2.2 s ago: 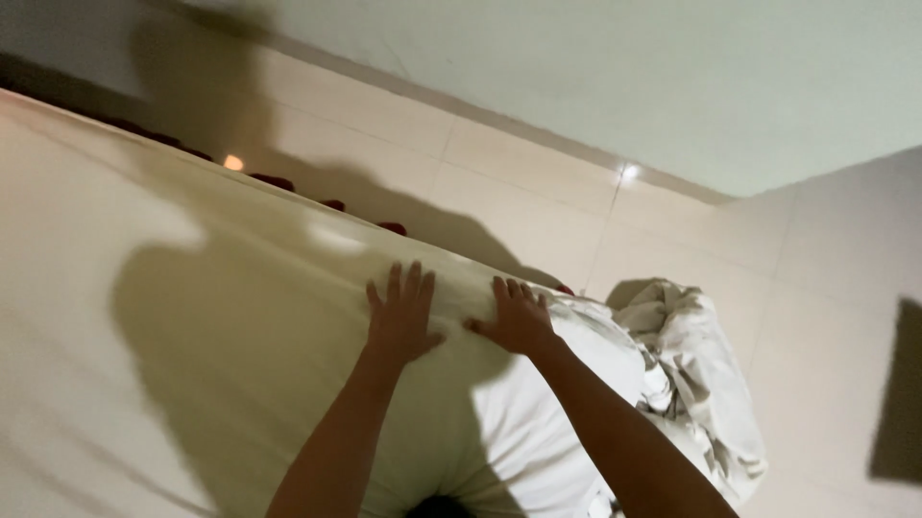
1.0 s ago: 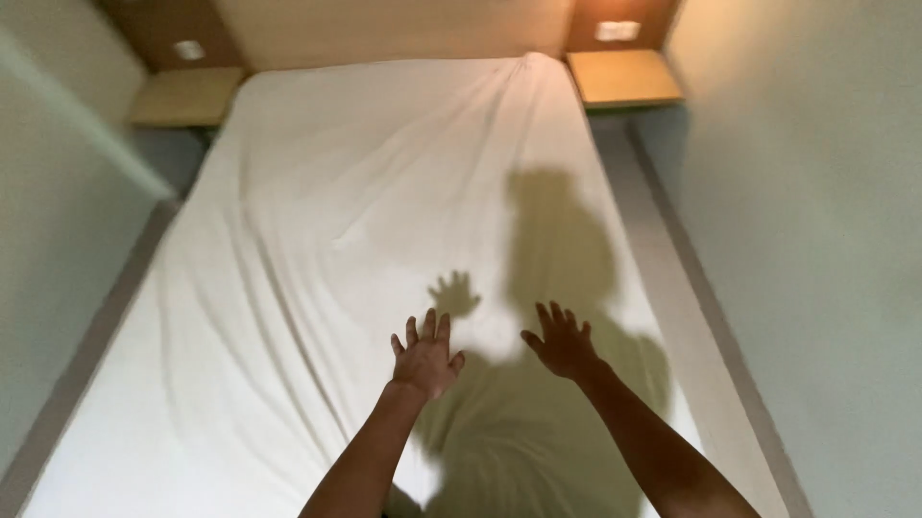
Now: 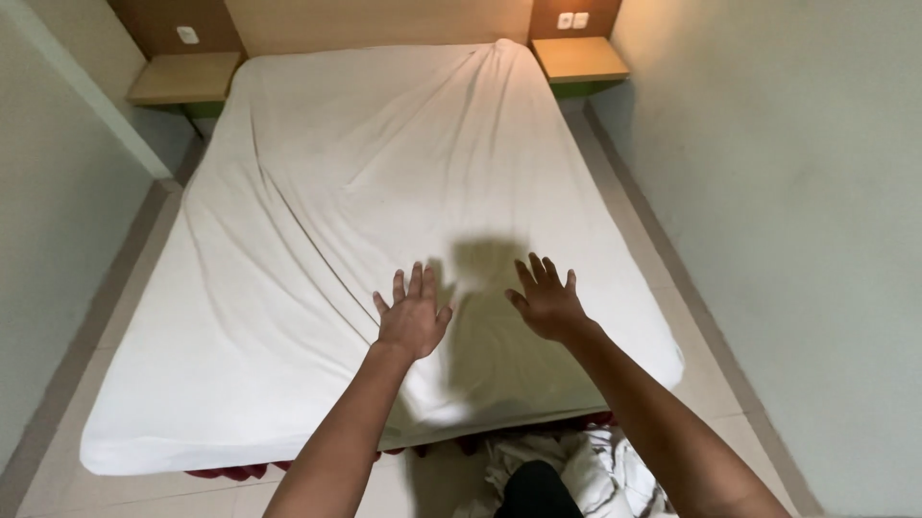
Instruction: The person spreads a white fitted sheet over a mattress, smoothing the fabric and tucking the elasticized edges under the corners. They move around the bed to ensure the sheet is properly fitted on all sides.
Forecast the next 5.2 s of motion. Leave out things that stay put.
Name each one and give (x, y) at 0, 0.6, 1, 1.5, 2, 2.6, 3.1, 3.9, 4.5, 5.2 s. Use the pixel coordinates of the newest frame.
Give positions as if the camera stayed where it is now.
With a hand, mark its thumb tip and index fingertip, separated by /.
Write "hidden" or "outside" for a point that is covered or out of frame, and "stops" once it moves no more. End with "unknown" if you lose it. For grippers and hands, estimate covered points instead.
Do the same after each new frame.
left hand: (451, 306)/(425, 268) (555, 322)/(536, 275) (686, 355)/(654, 306) (805, 400)/(762, 346) (809, 379)/(766, 329) (785, 278)/(751, 243) (793, 233)/(760, 203) (779, 171)/(740, 155) (680, 108)/(651, 99) (652, 94)/(625, 88)
right hand: (508, 294)/(521, 261) (593, 318)/(611, 283) (714, 347)/(724, 307) (835, 393)/(836, 346) (832, 373)/(826, 331) (821, 283)/(808, 256) (820, 230)/(807, 205) (794, 161)/(774, 143) (694, 108)/(682, 97) (655, 100)/(648, 93)

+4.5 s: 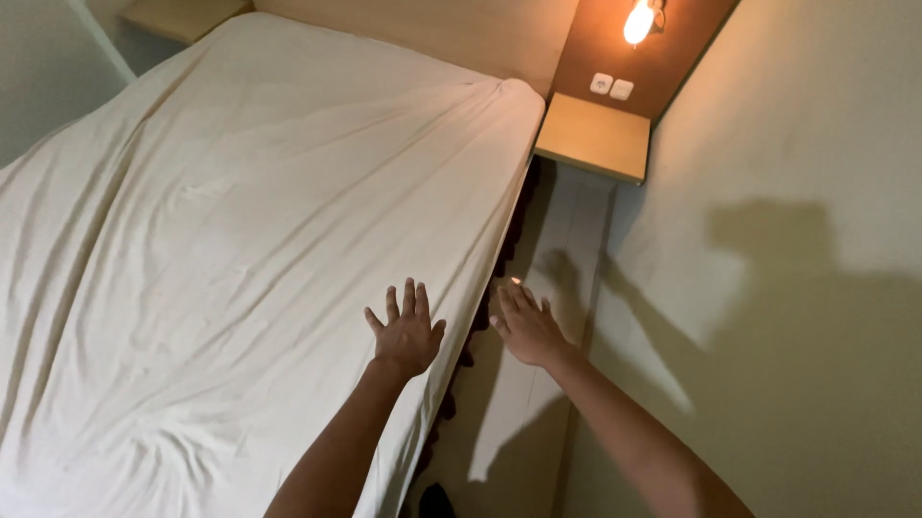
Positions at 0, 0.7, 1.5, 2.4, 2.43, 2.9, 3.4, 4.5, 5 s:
white fitted sheet: (245, 237) (245, 237) (245, 237) (245, 237) (245, 237) (245, 237) (389, 184) (408, 237) (414, 235)
left hand: (441, 325)/(416, 288) (462, 263)/(436, 237) (464, 229)/(447, 209) (468, 218)/(455, 199) (469, 218)/(456, 199) (472, 243)/(471, 223) (459, 296)/(472, 282) (471, 326)/(475, 319) (476, 336)/(482, 323)
right hand: (493, 319)/(504, 286) (498, 260)/(510, 239) (492, 223)/(502, 212) (488, 228)/(500, 214) (488, 230)/(501, 216) (483, 251)/(501, 247) (459, 300)/(477, 304) (466, 343)/(477, 347) (461, 348)/(474, 351)

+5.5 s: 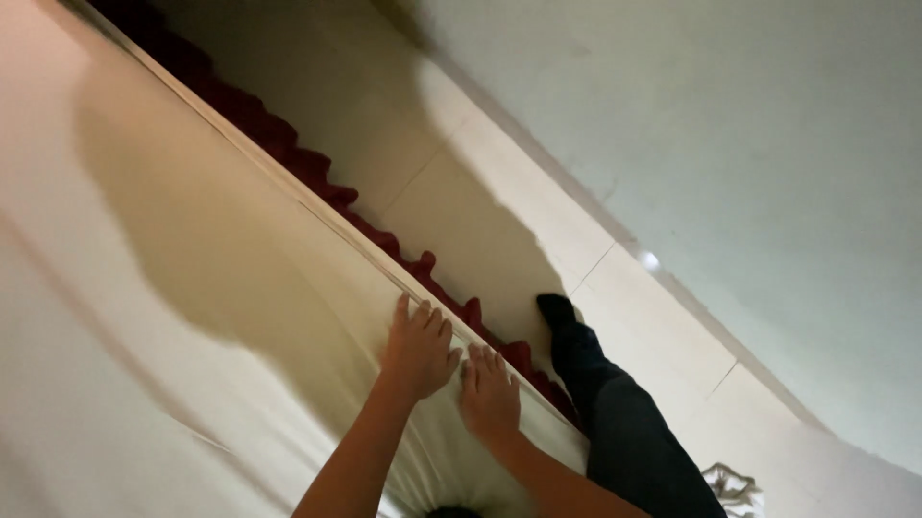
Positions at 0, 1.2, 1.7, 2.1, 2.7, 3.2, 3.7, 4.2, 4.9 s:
white fitted sheet: (180, 317) (166, 281) (264, 373) (318, 409) (310, 420) (317, 410) (146, 493) stops
left hand: (458, 349)/(443, 322) (500, 336)/(484, 297) (518, 364)/(499, 340) (556, 418)/(531, 414) (549, 422)/(521, 411) (546, 413)/(519, 405) (544, 403)/(533, 358) (472, 305)/(460, 266) (414, 156)/(373, 113)
right hand: (468, 367)/(476, 347) (523, 352)/(524, 332) (520, 363)/(511, 353) (567, 416)/(563, 420) (552, 413)/(556, 409) (543, 438)/(537, 445) (560, 405)/(572, 377) (530, 303)/(547, 278) (460, 113)/(464, 73)

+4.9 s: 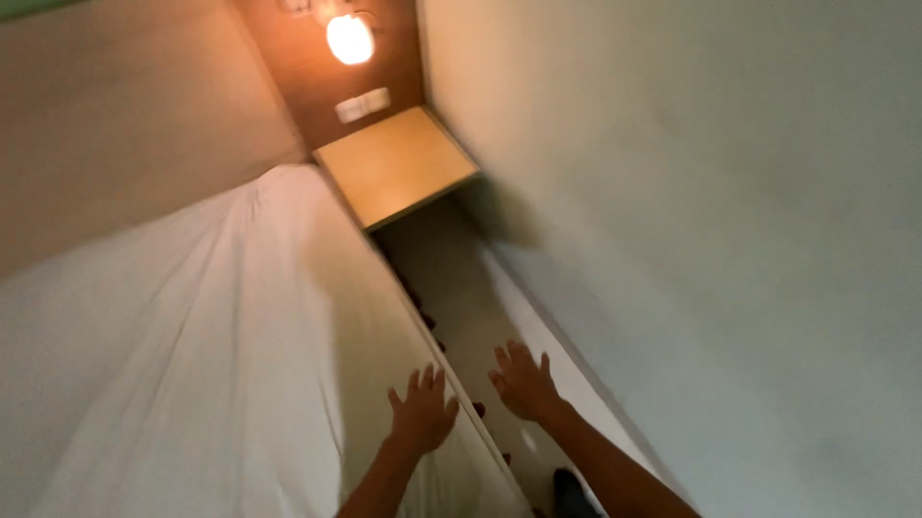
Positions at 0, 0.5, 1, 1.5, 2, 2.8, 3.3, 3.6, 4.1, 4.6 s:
left hand: (455, 400)/(438, 370) (493, 398)/(454, 387) (524, 482)/(475, 484) outside outside outside outside outside outside unknown
right hand: (492, 372)/(502, 346) (503, 358)/(488, 327) (538, 405)/(506, 374) outside/(531, 514) outside outside outside outside outside outside

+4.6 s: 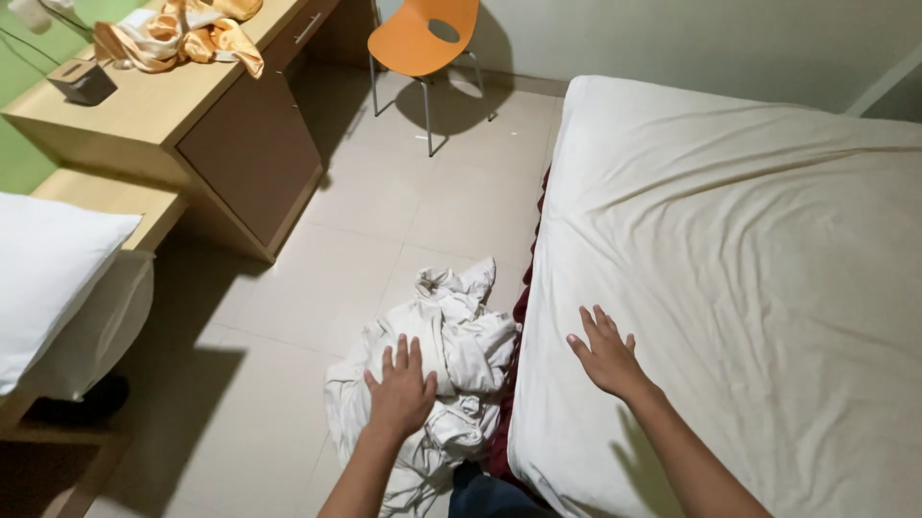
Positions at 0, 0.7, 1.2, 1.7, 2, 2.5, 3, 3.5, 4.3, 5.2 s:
left hand: (433, 376)/(413, 339) (408, 252)/(402, 225) (320, 172)/(330, 152) (377, 105)/(388, 91) (411, 84)/(423, 73) (437, 48)/(455, 40) (472, 34)/(489, 25) (521, 19)/(537, 10) outside (648, 3)/outside
right hand: (571, 336)/(584, 307) (479, 259)/(502, 239) (395, 194)/(425, 188) (429, 138)/(458, 133) (446, 103)/(473, 100) (453, 70)/(478, 69) (479, 35)/(504, 38) (528, 17)/(553, 17) outside (650, 12)/(669, 19)

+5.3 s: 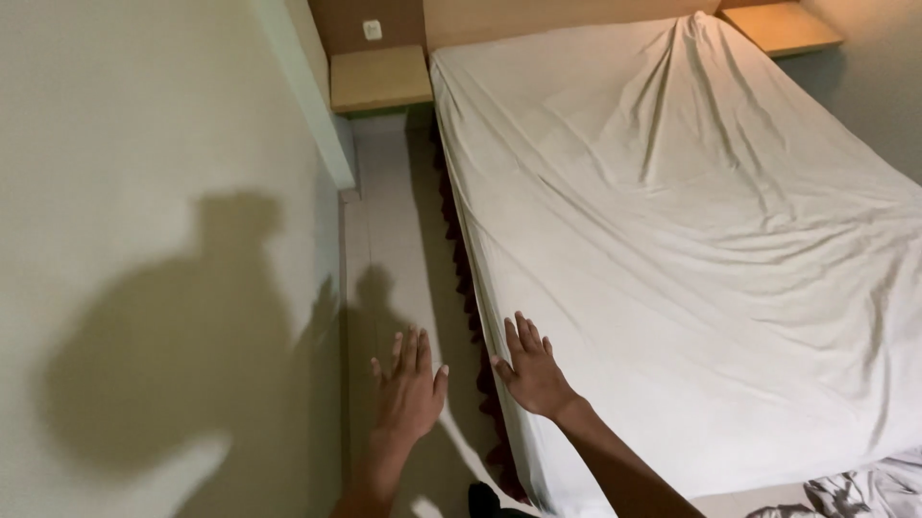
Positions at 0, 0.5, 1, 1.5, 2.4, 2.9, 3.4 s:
left hand: (444, 367)/(421, 332) (418, 280)/(403, 250) (402, 201)/(391, 175) (422, 122)/(411, 104) (412, 57)/(405, 44) (423, 38)/(419, 27) (449, 25)/(440, 19)
right hand: (496, 362)/(511, 322) (457, 282)/(476, 252) (437, 190)/(455, 167) (450, 114)/(466, 92) (428, 45)/(444, 33) (439, 28)/(454, 19) (458, 14)/(468, 3)

